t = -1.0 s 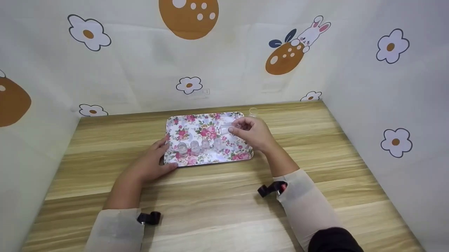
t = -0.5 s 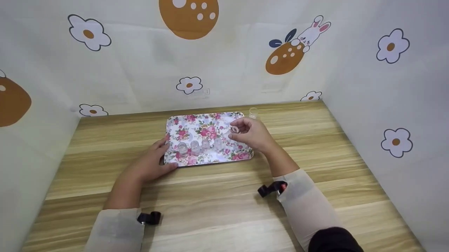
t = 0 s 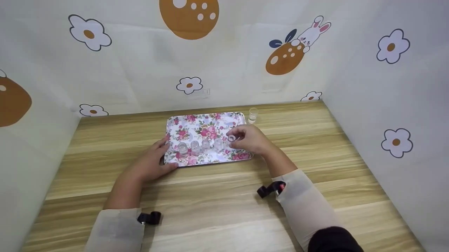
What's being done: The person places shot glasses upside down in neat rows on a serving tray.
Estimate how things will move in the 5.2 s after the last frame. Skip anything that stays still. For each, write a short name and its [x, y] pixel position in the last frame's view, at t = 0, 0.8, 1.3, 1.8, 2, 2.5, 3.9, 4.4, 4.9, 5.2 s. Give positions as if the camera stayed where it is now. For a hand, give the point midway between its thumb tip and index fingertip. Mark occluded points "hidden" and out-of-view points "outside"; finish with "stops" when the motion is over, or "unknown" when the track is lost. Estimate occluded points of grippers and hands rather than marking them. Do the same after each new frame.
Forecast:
clear shot glass: [253, 115] [253, 115] [253, 115] [253, 115] [253, 114] [254, 115] [250, 126] [248, 128] [242, 122] [244, 125]
right hand: [226, 143] [232, 131] [251, 116] [252, 116] [251, 116] [248, 120] [243, 130] [243, 132] [241, 127] [244, 124]

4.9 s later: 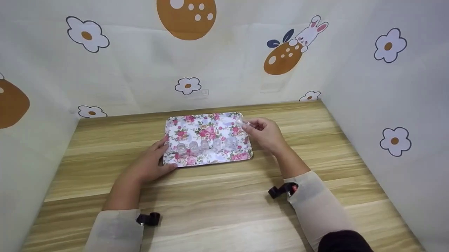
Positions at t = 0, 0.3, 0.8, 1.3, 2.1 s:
clear shot glass: [241, 122] [242, 125] [246, 127] [240, 139] [239, 142]
right hand: [240, 127] [242, 124] [240, 128] [236, 140] [234, 144]

